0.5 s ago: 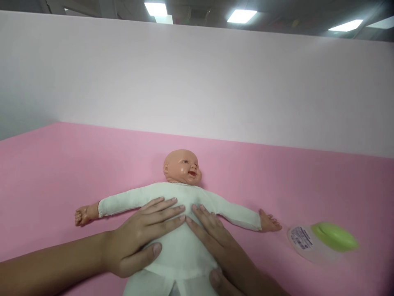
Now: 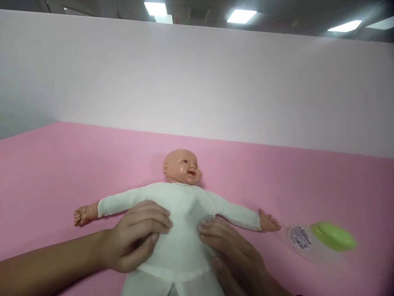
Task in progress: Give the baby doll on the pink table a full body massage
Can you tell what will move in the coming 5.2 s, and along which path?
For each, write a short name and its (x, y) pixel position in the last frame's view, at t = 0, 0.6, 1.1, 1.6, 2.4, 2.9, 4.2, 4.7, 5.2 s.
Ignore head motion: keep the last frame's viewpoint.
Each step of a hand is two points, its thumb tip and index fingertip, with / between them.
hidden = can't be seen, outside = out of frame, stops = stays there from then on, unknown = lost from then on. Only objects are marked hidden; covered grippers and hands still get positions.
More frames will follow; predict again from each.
baby doll in white outfit: (180, 227) (180, 227) (178, 225) (177, 221) (176, 215) stops
left hand: (155, 236)/(174, 233) (162, 260)/(183, 216) (157, 215)/(168, 188) (149, 198)/(159, 179) (124, 184)/(126, 173) (123, 172)/(116, 156) (131, 186)/(132, 172) (147, 213)/(158, 205) unknown
right hand: (216, 259)/(203, 235) (202, 262)/(191, 219) (209, 230)/(205, 200) (218, 211)/(222, 191) (229, 204)/(235, 192) (240, 197)/(257, 180) (235, 212)/(249, 187) (214, 234)/(198, 223) (247, 194)/(243, 185)

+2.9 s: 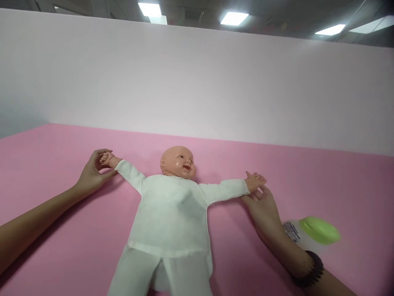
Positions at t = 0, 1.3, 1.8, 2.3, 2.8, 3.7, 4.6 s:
left hand: (119, 170)/(113, 154) (128, 181)/(129, 168) (144, 207)/(155, 197) unknown
right hand: (235, 190)/(250, 175) (230, 202)/(242, 178) (211, 225)/(195, 214) (241, 186)/(237, 179) (232, 201)/(234, 182) (237, 186)/(233, 180) (211, 224)/(199, 218)

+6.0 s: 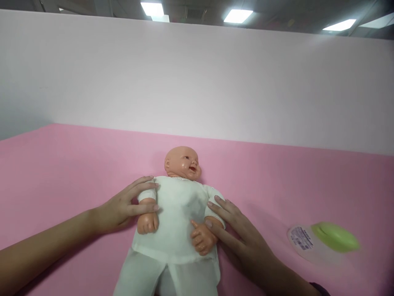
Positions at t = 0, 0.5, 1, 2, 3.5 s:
left hand: (146, 210)/(158, 208) (131, 164)/(134, 163) (140, 198)/(150, 183) (130, 166)/(131, 163) (133, 171)/(127, 156)
right hand: (219, 230)/(206, 222) (240, 188)/(242, 186) (220, 222)/(215, 206) (239, 189)/(246, 181) (234, 197)/(245, 177)

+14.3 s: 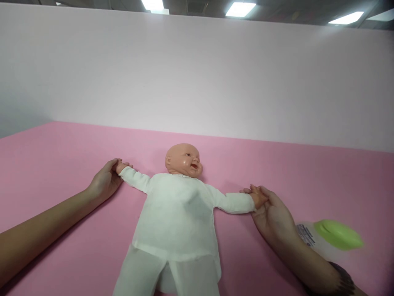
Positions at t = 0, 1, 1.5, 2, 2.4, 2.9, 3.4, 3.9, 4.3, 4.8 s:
left hand: (120, 161)/(122, 162) (123, 164)/(121, 162) (133, 168)/(121, 156) unknown
right hand: (257, 185)/(256, 187) (250, 189)/(253, 188) (248, 190)/(257, 183) (264, 189)/(250, 178) (265, 191)/(250, 178) (262, 189)/(254, 182) (258, 180)/(255, 181) (246, 184)/(253, 178) (241, 184)/(238, 173) (230, 183)/(218, 175)

